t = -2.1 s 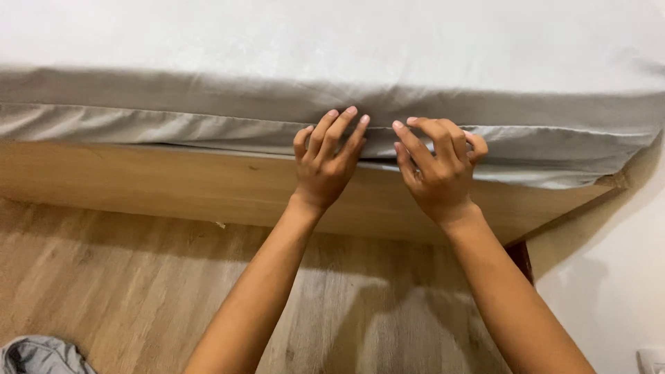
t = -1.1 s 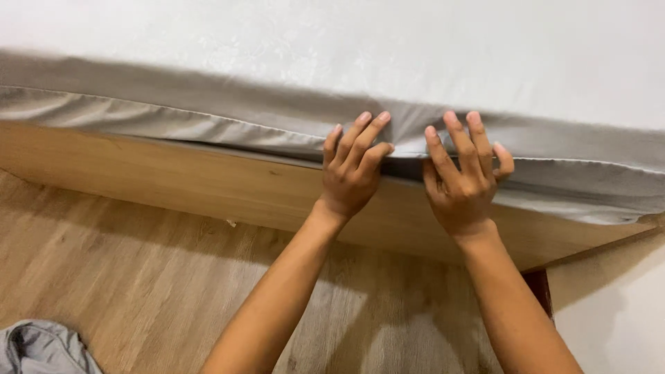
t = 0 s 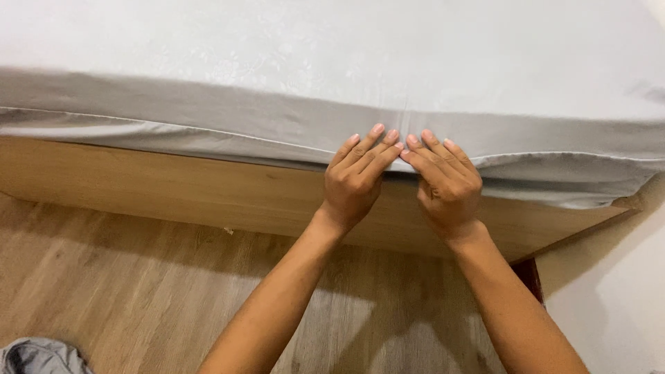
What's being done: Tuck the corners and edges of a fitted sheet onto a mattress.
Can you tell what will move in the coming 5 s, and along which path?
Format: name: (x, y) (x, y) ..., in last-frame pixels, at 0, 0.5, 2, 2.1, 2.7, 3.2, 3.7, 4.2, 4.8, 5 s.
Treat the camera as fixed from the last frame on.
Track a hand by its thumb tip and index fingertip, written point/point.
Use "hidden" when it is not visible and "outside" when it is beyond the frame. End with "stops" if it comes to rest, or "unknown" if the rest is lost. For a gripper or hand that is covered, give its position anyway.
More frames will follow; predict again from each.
light gray fitted sheet: (348, 83) (342, 81) (293, 86) (297, 86) (353, 82) (418, 82) (429, 93) (468, 91) (425, 74) (395, 68)
left hand: (381, 154)/(398, 142) (383, 159)/(396, 151) (313, 152)/(324, 143) (317, 154)/(327, 144) (371, 159)/(384, 146) (491, 153)/(516, 136) (589, 167)/(617, 143) outside (659, 185)/outside (623, 190)/(659, 173)
right hand: (427, 158)/(407, 149) (430, 160)/(408, 155) (357, 157)/(335, 151) (361, 158)/(339, 154) (412, 155)/(397, 140) (552, 151)/(553, 135) (606, 163)/(636, 141) outside outside outside

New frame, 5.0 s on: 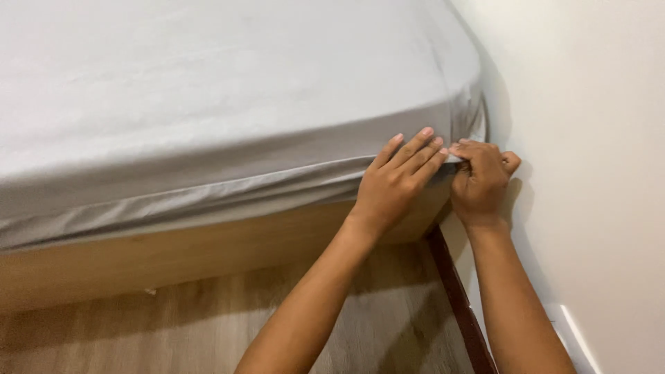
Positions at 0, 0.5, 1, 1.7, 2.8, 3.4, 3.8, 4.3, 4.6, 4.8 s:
light gray fitted sheet: (234, 106) (186, 112) (154, 133) (139, 138) (130, 140) (133, 132) (151, 132) (165, 135) (182, 133) (194, 130)
left hand: (424, 168)/(440, 150) (283, 181)/(293, 163) (218, 193)/(220, 170) (183, 179)/(185, 157) (162, 188)/(175, 168) (176, 198)/(187, 189) (188, 192)/(194, 178) (228, 211)/(218, 187) (240, 205)/(236, 181) (252, 206)/(253, 187)
right hand: (468, 156)/(454, 153) (360, 162)/(362, 149) (235, 185)/(223, 164) (227, 170)/(214, 165) (231, 171)/(194, 155) (232, 185)/(203, 180) (234, 184)/(212, 177) (251, 196)/(240, 182) (283, 187)/(268, 186) (289, 191)/(273, 189)

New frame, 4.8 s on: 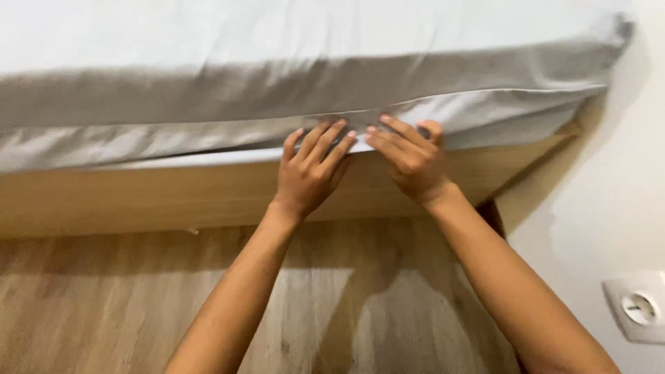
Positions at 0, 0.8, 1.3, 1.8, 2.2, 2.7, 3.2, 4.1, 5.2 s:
light gray fitted sheet: (296, 62) (347, 62) (356, 74) (326, 77) (291, 76) (278, 78) (274, 45) outside outside
left hand: (345, 156)/(352, 133) (435, 134)/(455, 115) (454, 158)/(454, 125) (410, 140)/(419, 121) (313, 135)/(318, 105) (294, 139)/(290, 102) (248, 47)/(239, 9) (247, 38)/outside (303, 7)/outside
right hand: (389, 142)/(371, 138) (484, 139)/(488, 123) (488, 139)/(484, 142) (442, 138)/(445, 132) (370, 135)/(365, 108) (351, 127)/(354, 88) (306, 60)/(310, 21) (268, 61)/(286, 8) (312, 21)/outside

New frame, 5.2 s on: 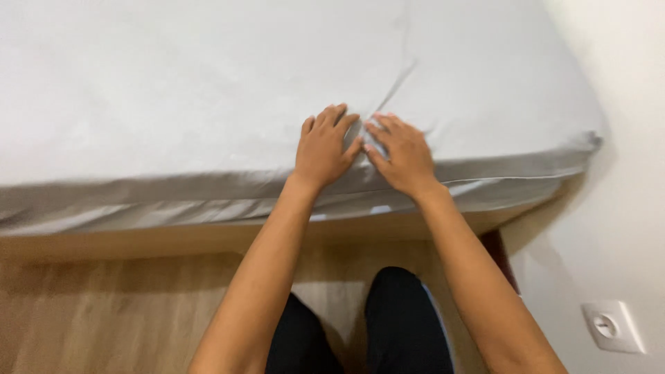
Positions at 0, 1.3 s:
light gray fitted sheet: (301, 102) (315, 102)
left hand: (361, 140)/(355, 116) (372, 142)/(369, 118)
right hand: (366, 147)/(368, 123) (378, 155)/(382, 126)

